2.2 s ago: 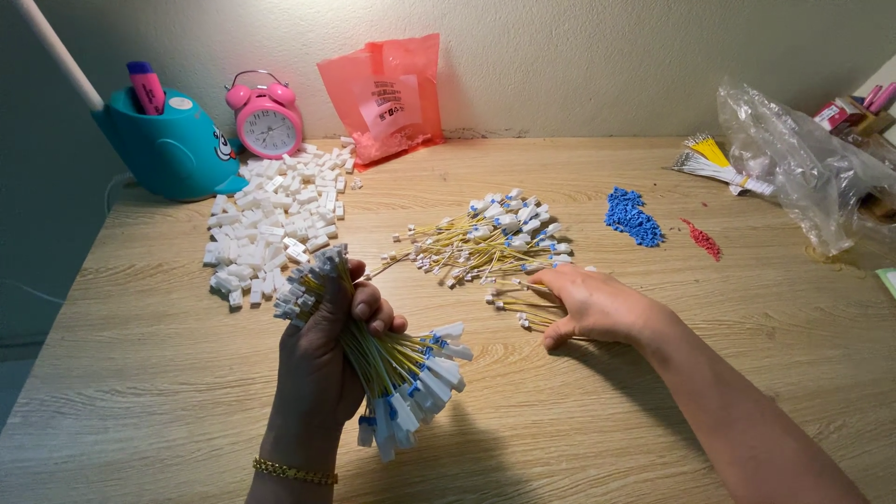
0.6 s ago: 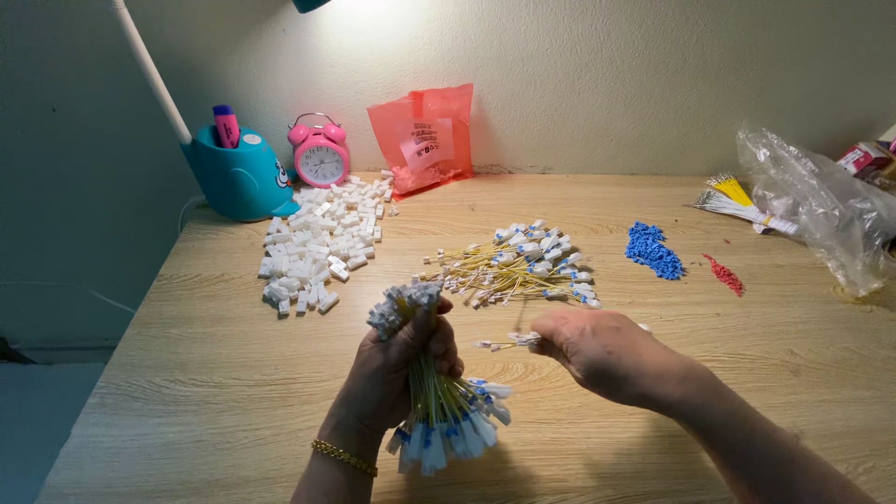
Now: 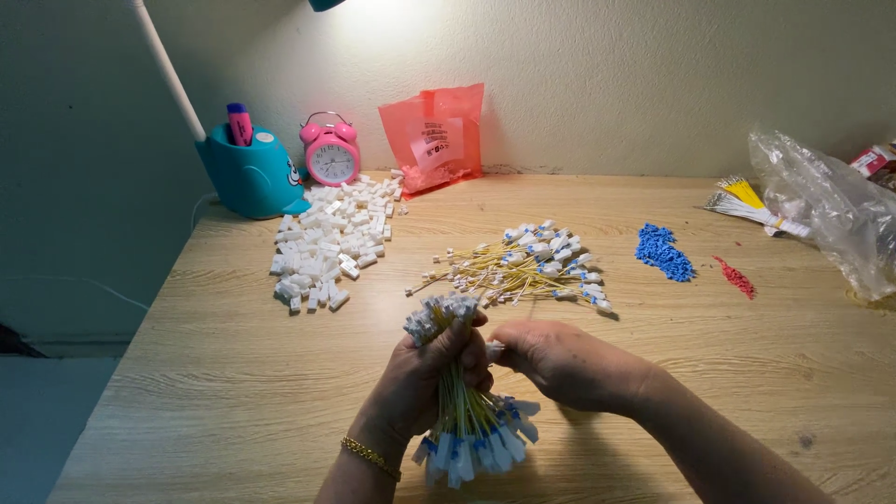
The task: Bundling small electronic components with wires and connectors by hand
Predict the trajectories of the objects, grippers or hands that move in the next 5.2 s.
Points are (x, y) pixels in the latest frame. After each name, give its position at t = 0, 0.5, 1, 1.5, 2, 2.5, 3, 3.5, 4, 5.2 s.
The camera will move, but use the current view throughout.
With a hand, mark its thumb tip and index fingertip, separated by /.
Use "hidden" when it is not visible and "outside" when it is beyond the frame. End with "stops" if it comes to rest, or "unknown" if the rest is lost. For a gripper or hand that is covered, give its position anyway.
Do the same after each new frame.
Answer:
large bundle of yellow wires with white connectors: (459, 392) (472, 374) (475, 372) (476, 389) (458, 373) (433, 362) (433, 360) (433, 369) (442, 374) (454, 380)
small bunch of yellow connector wires: (501, 350) (507, 299) hidden hidden hidden hidden hidden hidden hidden hidden
small bunch of yellow connector wires: hidden hidden hidden hidden hidden (520, 267) (550, 229) (535, 298) (534, 290) (494, 333)
left hand: (463, 322)/(482, 320) (475, 319)/(480, 306) (494, 333)/(490, 329) (483, 328)/(480, 319) (447, 307)/(462, 310) (404, 295)/(429, 295) (406, 297)/(430, 297) (421, 302)/(439, 302) (432, 306)/(452, 308) (448, 311)/(467, 315)
right hand: (495, 361)/(509, 371) (502, 297)/(488, 310) (485, 314)/(462, 275) (430, 316)/(409, 275) (485, 223)/(456, 210) (525, 292)/(522, 274) (547, 233)/(566, 246) (533, 306)/(558, 316) (527, 297)/(543, 306) (509, 344)/(515, 343)

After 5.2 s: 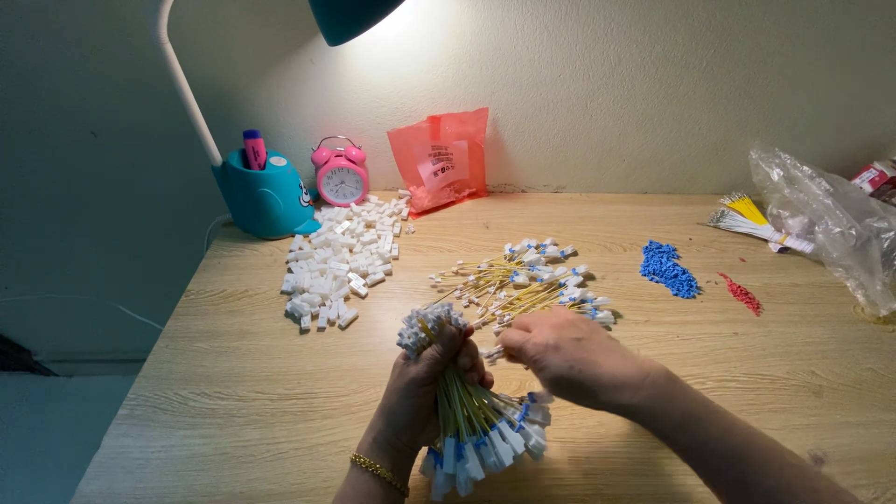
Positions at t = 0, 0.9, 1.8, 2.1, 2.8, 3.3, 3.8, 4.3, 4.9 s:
large bundle of yellow wires with white connectors: (462, 399) (462, 388) (445, 384) stops
small bunch of yellow connector wires: hidden hidden (536, 308) (528, 309) (524, 307) (528, 307) (520, 303) (523, 310) (558, 265)
left hand: (455, 330)/(474, 334) (476, 333)/(490, 326) (436, 320)/(446, 317) stops
right hand: (516, 362)/(522, 361) (465, 335)/(461, 294) (555, 338)/(551, 332) (540, 319)/(539, 311) (585, 321)/(528, 302) (568, 346)/(571, 350) (528, 315)/(529, 291) (532, 319)/(545, 315) (568, 280)/(555, 290)

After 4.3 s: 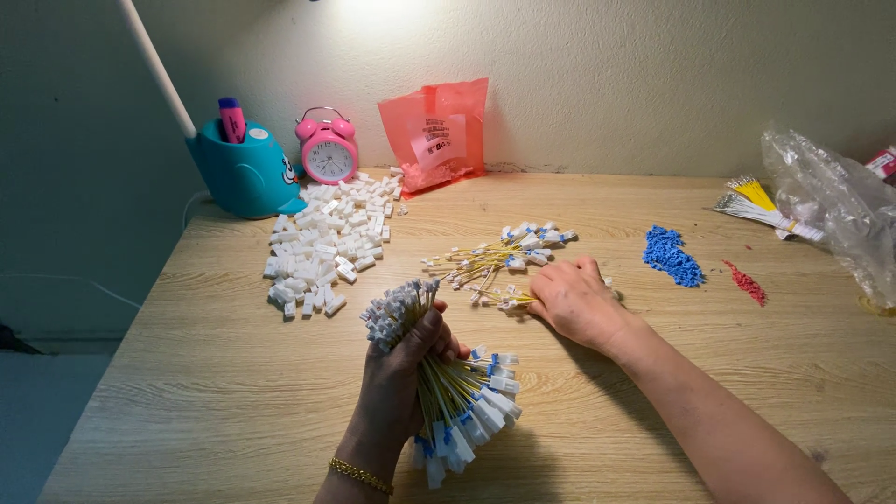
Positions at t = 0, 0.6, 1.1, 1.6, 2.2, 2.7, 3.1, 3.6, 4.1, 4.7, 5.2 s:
large bundle of yellow wires with white connectors: (438, 381) (439, 375) (431, 363) (490, 365) (518, 348) (544, 336) (566, 346) (613, 343) (595, 356) (607, 386) (556, 364)
small bunch of yellow connector wires: (521, 298) (559, 253) (552, 291) (515, 299) (593, 265) (574, 278) (627, 260) (643, 259) hidden hidden hidden
left hand: (437, 314)/(443, 307) (432, 312)/(440, 302) (428, 292)/(441, 286) (500, 299)/(498, 308) (538, 284)/(536, 276) (578, 268)/(566, 283) (586, 274)/(578, 297) (639, 299)/(636, 291) (609, 305)/(609, 308) (610, 352)/(611, 330) (585, 303)/(574, 300)
right hand: (530, 307)/(543, 304) (570, 269)/(555, 279) (549, 302)/(556, 303) (537, 313)/(500, 296) (580, 267)/(554, 247) (576, 289)/(557, 267) (614, 257)/(587, 240) (617, 268)/(609, 255) (631, 310)/(592, 224) (630, 375)/(602, 273) (551, 403)/(539, 354)

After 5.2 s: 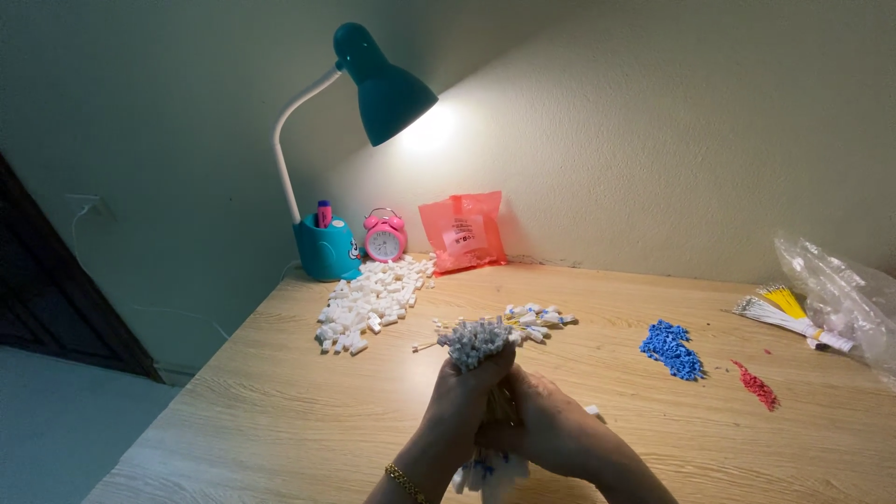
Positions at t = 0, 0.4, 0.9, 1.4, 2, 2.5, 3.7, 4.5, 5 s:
large bundle of yellow wires with white connectors: (490, 399) (492, 408) (489, 418) (447, 417) (369, 385) (367, 401) (440, 423) (447, 415) (392, 398)
small bunch of yellow connector wires: (546, 407) (546, 407) (546, 407) (546, 407) (532, 427) (488, 409) (497, 393) hidden hidden
left hand: (511, 348)/(510, 349) (526, 391)/(492, 400) (509, 369)/(514, 396) (472, 373)/(475, 385) (360, 331)/(382, 331) (355, 342)/(378, 342) (450, 367)/(467, 373) (467, 366)/(465, 362) (381, 345)/(397, 347)
right hand: (484, 434)/(482, 392) (474, 416)/(466, 388) (546, 336)/(537, 299) (464, 356)/(438, 308) (552, 429)/(565, 423) (490, 416)/(508, 409) (510, 395)/(510, 389) (460, 377)/(453, 372) (500, 323)/(496, 304)

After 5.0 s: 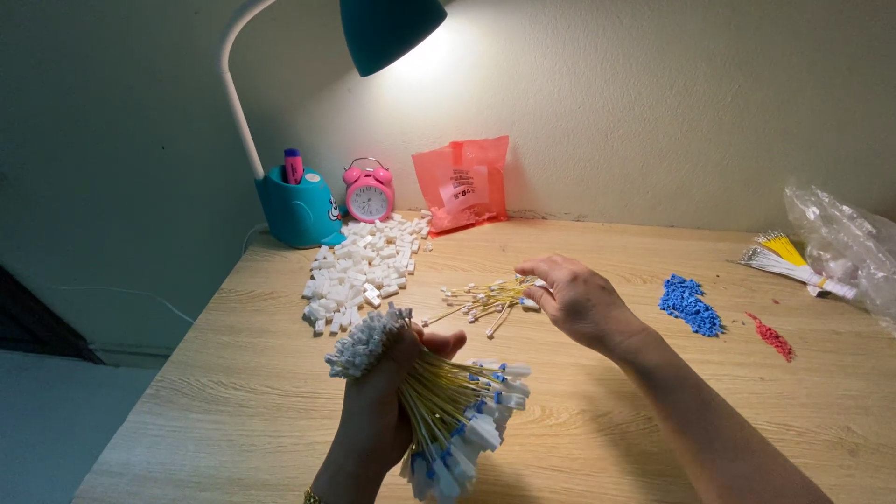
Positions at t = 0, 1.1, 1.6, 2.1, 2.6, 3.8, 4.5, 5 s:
large bundle of yellow wires with white connectors: (426, 396) (425, 401) (433, 385) (469, 391) (556, 423) (525, 428) (458, 411) (391, 393)
small bunch of yellow connector wires: (507, 297) (551, 242) (578, 269) (590, 309) (584, 339) (550, 342) hidden hidden
small bunch of yellow connector wires: hidden (514, 300) (514, 300) (514, 300) (514, 300) (514, 300) (514, 300) (494, 296)
left hand: (405, 334)/(422, 333) (413, 344)/(424, 345) (428, 314)/(436, 316) (489, 320)/(489, 319) (606, 355)/(593, 378) (556, 391)/(542, 356) (467, 354)/(471, 362) (384, 337)/(397, 333)
right hand: (526, 292)/(518, 271) (558, 253)/(549, 262) (583, 280)/(574, 292) (603, 324)/(587, 336) (609, 367)/(599, 359) (555, 355)/(523, 334) (529, 298)/(502, 262) (529, 306)/(525, 306)

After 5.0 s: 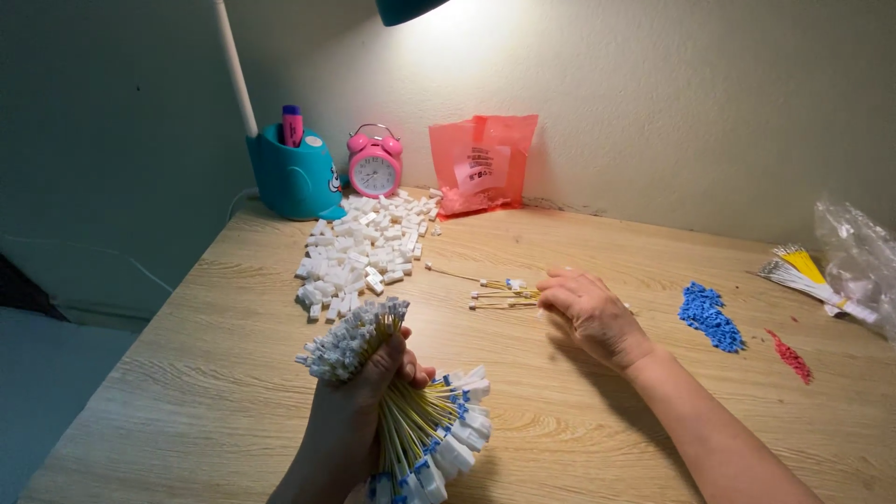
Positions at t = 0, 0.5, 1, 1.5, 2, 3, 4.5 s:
large bundle of yellow wires with white connectors: (400, 402) (399, 406) (407, 410) (413, 415) (405, 417) (408, 416) (595, 450)
small bunch of yellow connector wires: (510, 293) (473, 281) (495, 178) (497, 298) (567, 192) (557, 269) (661, 368)
left hand: (397, 339)/(409, 333) (398, 344)/(409, 342) (405, 356)/(416, 350) (405, 354)/(418, 349) (403, 356)/(412, 352) (405, 361)/(416, 356) (626, 407)/(615, 381)
right hand: (547, 307)/(543, 306) (458, 274)/(468, 264) (498, 187)/(504, 192) (494, 320)/(495, 299) (564, 202)/(573, 220) (568, 282)/(559, 281) (640, 367)/(604, 330)

